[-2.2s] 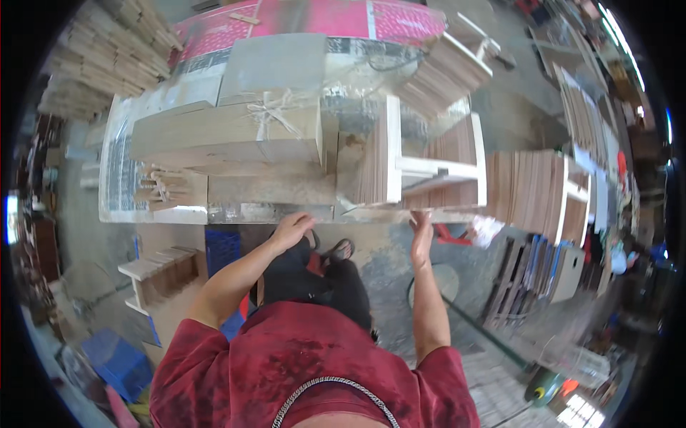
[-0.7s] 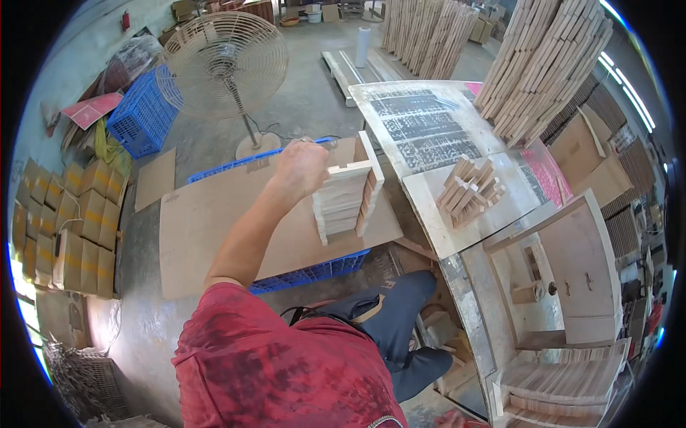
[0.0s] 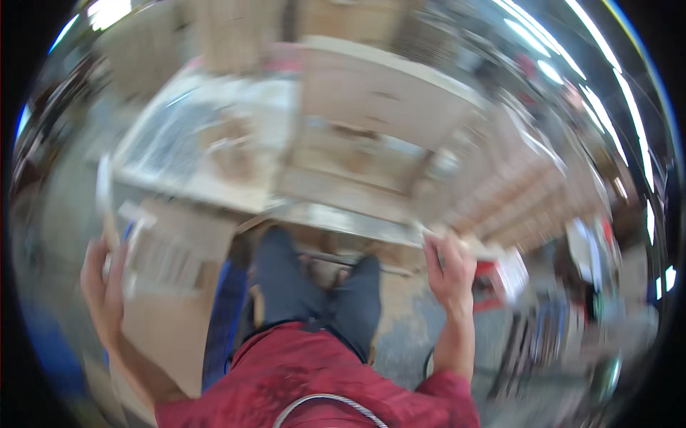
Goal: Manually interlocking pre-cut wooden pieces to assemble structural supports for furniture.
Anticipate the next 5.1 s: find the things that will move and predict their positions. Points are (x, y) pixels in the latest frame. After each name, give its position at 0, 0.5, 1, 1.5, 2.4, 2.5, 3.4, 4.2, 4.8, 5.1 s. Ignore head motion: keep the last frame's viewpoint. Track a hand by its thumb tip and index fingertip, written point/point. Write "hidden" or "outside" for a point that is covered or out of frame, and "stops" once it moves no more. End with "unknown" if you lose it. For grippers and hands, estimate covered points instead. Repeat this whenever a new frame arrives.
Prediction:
H-shaped wooden piece: (108, 223) (309, 222) (329, 171) (390, 238) (381, 215) (380, 216) (377, 227) (353, 229) (274, 186) (252, 174)
H-shaped wooden piece: hidden (542, 163) (516, 184) (386, 247) (372, 218) (371, 218) (368, 232) (356, 234) (281, 190) (268, 182)
left hand: (117, 254)/(117, 250) (289, 239)/(295, 231) (304, 222)/(311, 200) (366, 259)/(369, 247) (360, 221)/(357, 227) (357, 219)/(353, 227) (364, 245)/(368, 233) (350, 241)/(351, 231) (273, 202)/(270, 175) (262, 195)/(253, 165)
right hand: (429, 249)/(431, 241) (564, 179)/(559, 163) (513, 229)/(517, 223) (380, 270)/(387, 249) (371, 239)/(365, 236) (369, 240)/(362, 238) (373, 248)/(374, 244) (361, 231)/(356, 243) (323, 183)/(313, 189) (306, 169)/(299, 171)

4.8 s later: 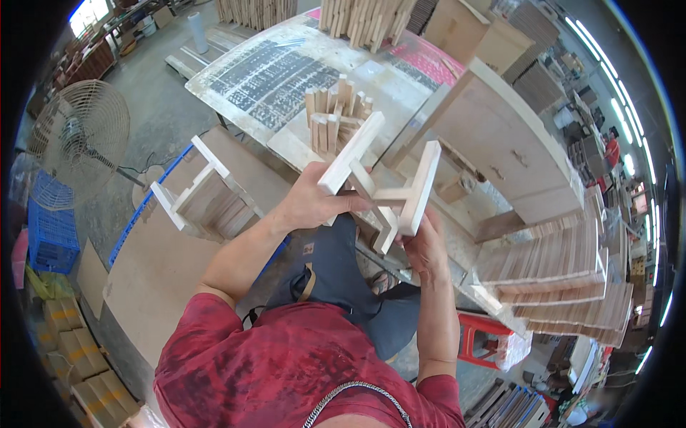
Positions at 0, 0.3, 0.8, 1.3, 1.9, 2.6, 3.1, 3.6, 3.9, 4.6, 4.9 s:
H-shaped wooden piece: (375, 196) (368, 186) (380, 71) (385, 57) (359, 84) (351, 103) (355, 106) (353, 108) (354, 111) (348, 111) (344, 121)
H-shaped wooden piece: (371, 193) (363, 182) (376, 72) (383, 56) (359, 84) (351, 103) (355, 106) (353, 109) (355, 112) (348, 111) (344, 121)
stack of nested wooden cross supports: (338, 116) (338, 116) (338, 116) (344, 121) (343, 126) (345, 129) (347, 130) (348, 132) (347, 131) (337, 125) (343, 125)
left hand: (359, 204)/(364, 173) (358, 200)/(361, 165) (316, 146)/(281, 97) (344, 149)/(318, 126) (334, 150)/(318, 123) (340, 150)/(318, 123) (337, 154)/(317, 128) (324, 79)/(350, 92) (325, 79)/(351, 94) (343, 152)/(311, 119) (349, 154)/(314, 121)
right hand: (415, 203)/(400, 201) (405, 183)/(394, 179) (421, 83)/(419, 72) (433, 72)/(434, 64) (398, 79)/(395, 74) (386, 99)/(388, 95) (389, 104)/(392, 98) (384, 105)/(386, 100) (387, 109)/(389, 103) (383, 105)/(388, 112) (389, 103)/(384, 120)

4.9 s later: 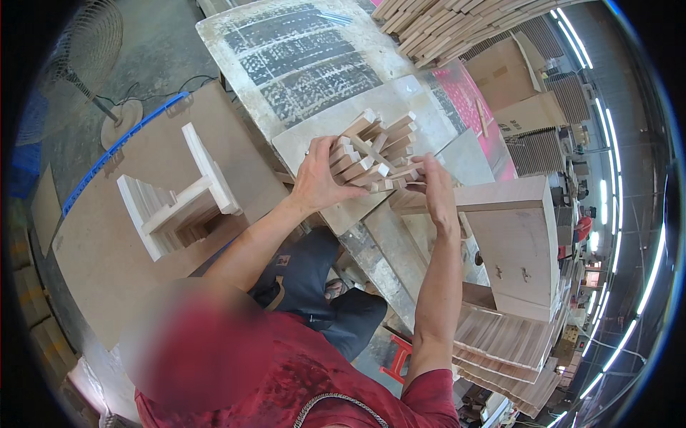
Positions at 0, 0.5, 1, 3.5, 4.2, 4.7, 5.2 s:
H-shaped wooden piece: (177, 203) (177, 203) (177, 203) (173, 203) (394, 340) (404, 320) (407, 318)
stack of nested wooden cross supports: (371, 158) (372, 153) (371, 148) (402, 115) stops
left hand: (364, 191)/(339, 138) (357, 190)/(338, 137) (354, 182)/(339, 136) (170, 206)/(158, 193) (368, 336)/(371, 322) (385, 313)/(380, 308) (398, 318)/(401, 302)
right hand: (429, 155)/(413, 165) (412, 165)/(417, 158) (381, 150)/(373, 158) (545, 389)/(548, 382) (378, 321)/(384, 308) (386, 322)/(391, 307) (388, 322)/(390, 311)

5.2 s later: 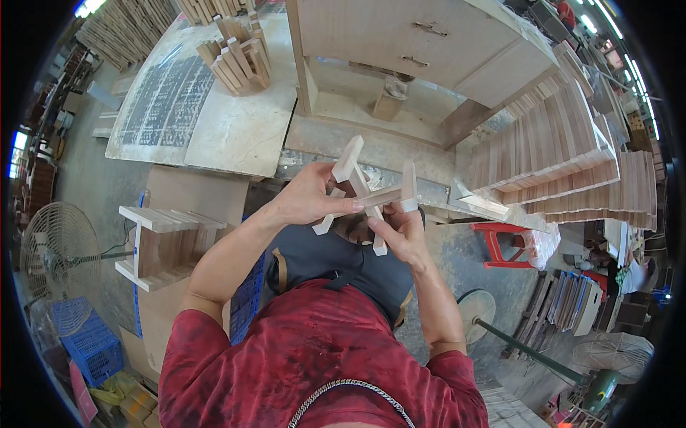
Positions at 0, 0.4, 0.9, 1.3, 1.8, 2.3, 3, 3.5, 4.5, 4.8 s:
H-shaped wooden piece: (368, 200) (385, 210) (381, 178) (374, 187) (374, 179) (366, 174) (374, 177) (375, 209) (302, 184) (253, 170)
H-shaped wooden piece: (363, 193) (372, 201) (381, 178) (373, 185) (374, 179) (363, 170) (374, 177) (375, 209) (297, 183) (253, 170)
left hand: (361, 207)/(361, 189) (369, 222)/(370, 200) (361, 174)/(367, 163) (370, 186)/(368, 181) (364, 178)/(365, 177) (356, 176)/(358, 172) (360, 173)/(364, 166) (365, 209)/(365, 201) (319, 194)/(320, 177) (261, 177)/(258, 163)
right hand: (370, 219)/(368, 206) (379, 217)/(383, 205) (383, 171)/(376, 178) (375, 178)/(371, 183) (374, 172)/(372, 180) (371, 204)/(383, 177) (406, 170)/(399, 179) (369, 199)/(368, 210) (345, 181)/(343, 173) (304, 152)/(301, 141)

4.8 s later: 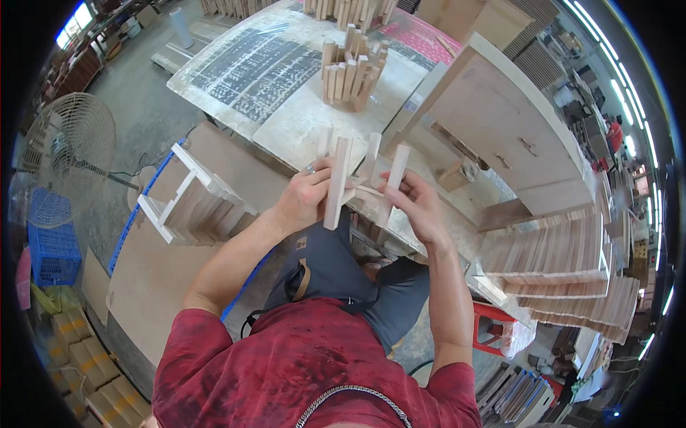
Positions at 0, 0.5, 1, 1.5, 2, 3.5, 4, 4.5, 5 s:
H-shaped wooden piece: (360, 187) (329, 135) stops
H-shaped wooden piece: (360, 187) (329, 135) stops
H-shaped wooden piece: (175, 194) (175, 194) (160, 183) (290, 164) (350, 170) (423, 262) (417, 260) (420, 264) (399, 226)
H-shaped wooden piece: hidden hidden (605, 259) (593, 256) (509, 291) (426, 257) (421, 262) (422, 265) (400, 228)
left hand: (340, 191)/(346, 178) (201, 206)/(194, 197) (144, 206)/(139, 203) (283, 189)/(283, 177) (363, 197)/(362, 180) (414, 265)/(420, 248) (409, 258)/(411, 250) (412, 261)/(410, 254) (391, 226)/(391, 217)
right hand: (391, 189)/(388, 178) (345, 155)/(349, 150) (502, 262)/(506, 250) (594, 277)/(600, 268) (484, 293)/(493, 293) (418, 268)/(409, 265) (423, 257)/(407, 266) (412, 268)/(402, 271) (432, 259)/(424, 265)

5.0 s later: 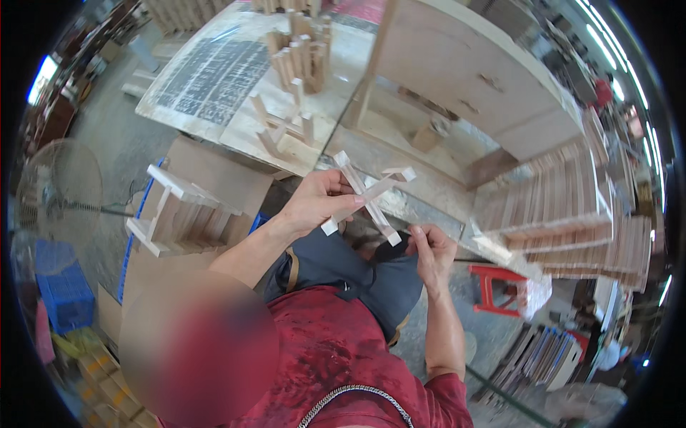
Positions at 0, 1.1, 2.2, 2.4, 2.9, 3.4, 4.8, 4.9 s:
H-shaped wooden piece: (367, 196) (281, 101) (287, 119) (298, 120) (291, 113) stops
H-shaped wooden piece: (366, 197) (282, 101) (287, 119) (298, 120) (291, 113) stops
H-shaped wooden piece: (156, 212) (156, 212) (156, 212) (156, 212) (156, 212) (154, 204) (396, 231) (400, 231)
H-shaped wooden piece: hidden hidden hidden hidden (602, 209) hidden (380, 224) (382, 225)
left hand: (361, 198)/(362, 190) (284, 160)/(257, 135) (289, 148)/(275, 143) (293, 151)/(277, 143) (145, 194)/(130, 176) (158, 221)/(151, 220) (383, 239)/(380, 228) (389, 237)/(390, 221)
right hand: (417, 226)/(410, 234) (321, 81)/(318, 75) (308, 136)/(321, 120) (326, 148)/(336, 128) (611, 237)/(620, 218) (621, 243)/(631, 234) (391, 241)/(384, 234) (393, 240)/(385, 234)

